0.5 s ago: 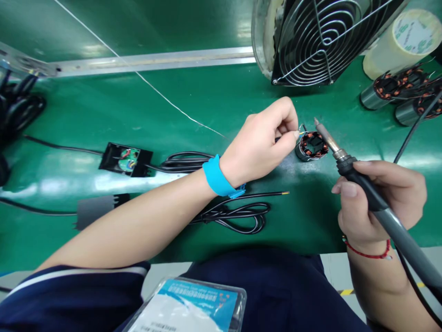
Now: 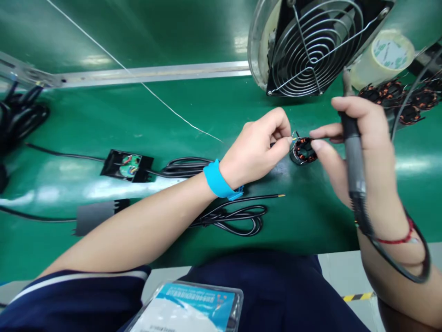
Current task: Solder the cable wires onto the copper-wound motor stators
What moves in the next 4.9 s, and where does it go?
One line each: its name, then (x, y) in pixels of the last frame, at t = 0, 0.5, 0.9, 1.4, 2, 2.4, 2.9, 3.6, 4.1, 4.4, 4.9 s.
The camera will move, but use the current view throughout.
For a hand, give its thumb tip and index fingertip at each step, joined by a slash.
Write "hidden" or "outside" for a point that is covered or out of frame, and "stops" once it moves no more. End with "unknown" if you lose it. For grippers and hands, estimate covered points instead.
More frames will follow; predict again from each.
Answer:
soldering iron: (353, 148) (331, 146) (327, 153) (328, 152) (331, 157) (331, 151) (343, 151) (357, 215) (356, 213) (359, 210) (343, 154)
left hand: (287, 140)/(286, 144) (289, 143)/(287, 143) (288, 143)/(287, 146) (292, 145)/(294, 150) (290, 145)/(290, 153) (289, 139)/(286, 149) (290, 146)/(289, 154) (288, 147)/(287, 154) (290, 146)/(283, 155) (290, 146)/(284, 154) (289, 145)/(287, 152)
right hand: (314, 147)/(327, 104) (305, 149)/(318, 111) (299, 152)/(310, 120) (299, 151)/(312, 119) (313, 153)/(311, 119) (304, 154)/(310, 122) (309, 153)/(323, 112) (323, 196)/(327, 180) (321, 195)/(327, 179) (326, 194)/(339, 171) (311, 160)/(314, 122)

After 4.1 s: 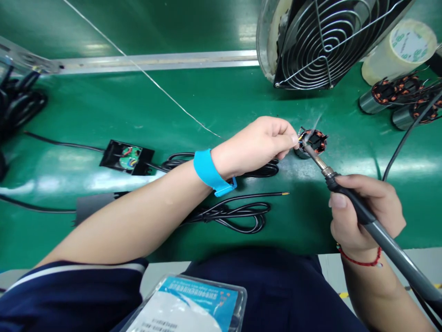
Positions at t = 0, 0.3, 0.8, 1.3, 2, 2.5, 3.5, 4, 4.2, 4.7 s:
soldering iron: (366, 216) (371, 213) (354, 153) (327, 151) (333, 149) (328, 153) (336, 151) (346, 149) (328, 161) (336, 161)
copper-wound motor stator: (311, 144) (311, 144) (309, 143) (304, 144) (301, 150) (303, 153) (303, 169) stops
bundled black cable with open circuit box: (180, 161) (179, 161) (178, 161) (178, 161) (174, 161) (174, 161) (175, 161) (175, 161) (173, 161) (170, 159)
left hand: (296, 142)/(289, 152) (296, 142)/(290, 151) (295, 142)/(294, 149) (294, 140)/(294, 148) (296, 139)/(294, 145) (295, 142)/(293, 146) (299, 152)/(290, 152) (297, 146)/(290, 149) stops
right hand: (328, 195)/(335, 178) (334, 194)/(350, 170) (318, 158)/(324, 117) (312, 150)/(303, 124) (301, 148)/(311, 114) (310, 146)/(311, 117) (304, 156)/(313, 118) (311, 147)/(325, 111) (306, 161)/(306, 132) (309, 154)/(317, 125)

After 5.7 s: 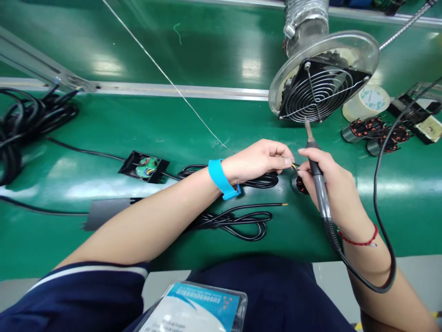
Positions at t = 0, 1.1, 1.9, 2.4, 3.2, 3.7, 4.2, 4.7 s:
soldering iron: (318, 180) (332, 179) (352, 183) (335, 182) (343, 164) (322, 171) (314, 180) (311, 182)
copper-wound motor stator: (300, 184) (300, 181) (257, 101) stops
copper-wound motor stator: hidden hidden hidden (365, 129) (322, 152) (304, 164) (299, 169) (295, 172)
bundled black cable with open circuit box: (195, 172) (193, 171) (235, 135) (212, 156) stops
left hand: (295, 164)/(290, 167) (294, 165)/(289, 167) (232, 76)/(243, 82) (302, 178)/(295, 179) (283, 163)/(281, 166) (299, 158)/(288, 161) (281, 173)/(282, 179) (287, 157)/(278, 163)
right hand: (302, 173)/(298, 154) (303, 171)/(313, 146) (328, 169)/(338, 147) (303, 177)/(320, 155) (331, 158)/(334, 144) (298, 170)/(316, 147) (290, 179)/(307, 153) (290, 182)/(299, 158)

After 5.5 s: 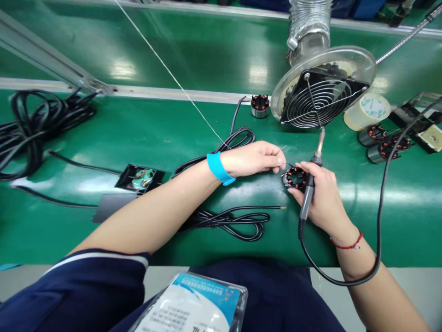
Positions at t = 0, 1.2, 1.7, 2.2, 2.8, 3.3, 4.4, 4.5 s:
soldering iron: (310, 186) (343, 193) (339, 193) (339, 191) (359, 208) (350, 207) (348, 188) (338, 185)
bundled black cable with closed dark box: (227, 221) (246, 204) (259, 212) (256, 210) (257, 200) stops
left hand: (286, 163)/(284, 171) (298, 184)/(291, 187) (299, 179)/(287, 192) (303, 187)/(298, 191) (285, 168)/(286, 170) (283, 166)/(283, 168) stops
right hand: (287, 189)/(296, 165) (307, 181)/(327, 151) (302, 183)/(322, 157) (301, 187)/(322, 163) (331, 194)/(336, 178) (325, 198)/(323, 183) (320, 176)/(326, 147) (309, 174)/(314, 146)

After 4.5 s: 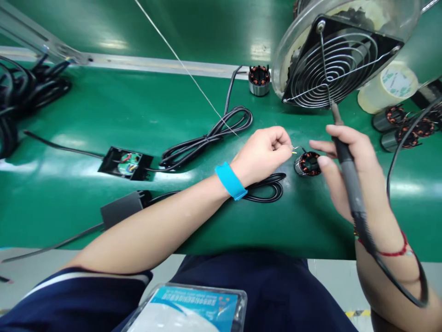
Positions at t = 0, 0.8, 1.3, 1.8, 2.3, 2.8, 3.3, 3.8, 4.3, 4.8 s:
soldering iron: (349, 175) (332, 164) (338, 165) (323, 169) (329, 161) (364, 212) (356, 215) (357, 207) (363, 180) (335, 170)
right hand: (315, 163)/(323, 128) (304, 157)/(322, 125) (300, 156)/(325, 126) (306, 160)/(309, 130) (306, 153)/(318, 123) (331, 197)/(341, 178) (328, 197)/(330, 182) (329, 192)/(344, 169) (328, 164)/(337, 131) (310, 161)/(320, 131)

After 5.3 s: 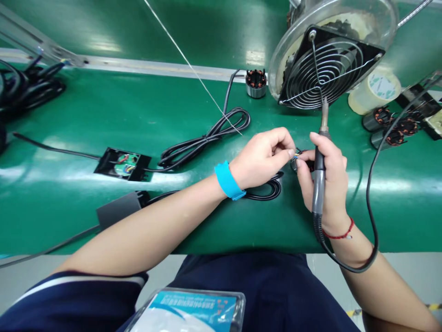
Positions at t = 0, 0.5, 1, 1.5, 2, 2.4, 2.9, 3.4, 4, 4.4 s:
soldering iron: (320, 171) (324, 170) (324, 171) (324, 173) (323, 169) (324, 164) (353, 195) (351, 208) (344, 207) (348, 203)
bundled black cable with closed dark box: (253, 190) (252, 189) (253, 190) (250, 189) (245, 192) (246, 191) (249, 190) (254, 184) stops
right hand: (299, 163)/(306, 135) (301, 161)/(312, 132) (299, 161)/(310, 133) (300, 161)/(310, 132) (308, 159)/(308, 131) (302, 156)/(310, 128) (323, 180)/(343, 157) (325, 195)/(333, 176) (319, 192)/(324, 174) (320, 191)/(333, 169)

